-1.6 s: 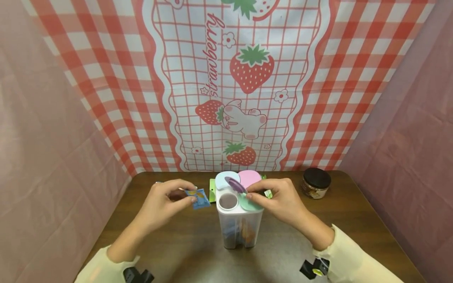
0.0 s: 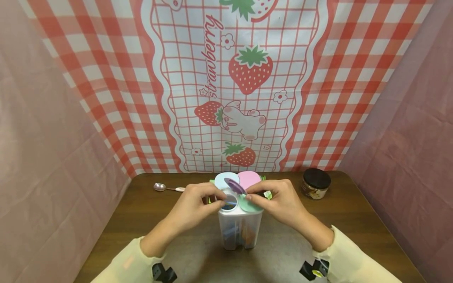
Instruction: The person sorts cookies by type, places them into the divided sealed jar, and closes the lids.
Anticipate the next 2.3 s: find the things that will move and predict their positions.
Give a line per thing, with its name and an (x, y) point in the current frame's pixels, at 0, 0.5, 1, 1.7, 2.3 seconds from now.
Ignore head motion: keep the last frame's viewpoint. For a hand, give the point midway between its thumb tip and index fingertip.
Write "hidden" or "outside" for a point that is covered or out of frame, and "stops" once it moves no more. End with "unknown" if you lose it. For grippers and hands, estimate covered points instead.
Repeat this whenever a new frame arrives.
purple flip lid of the divided jar: (235, 186) (235, 186) (237, 187) (227, 197) (226, 200)
left hand: (226, 201) (226, 189) (233, 181) (220, 202) (216, 187)
right hand: (246, 194) (245, 194) (245, 194) (251, 193) (258, 182)

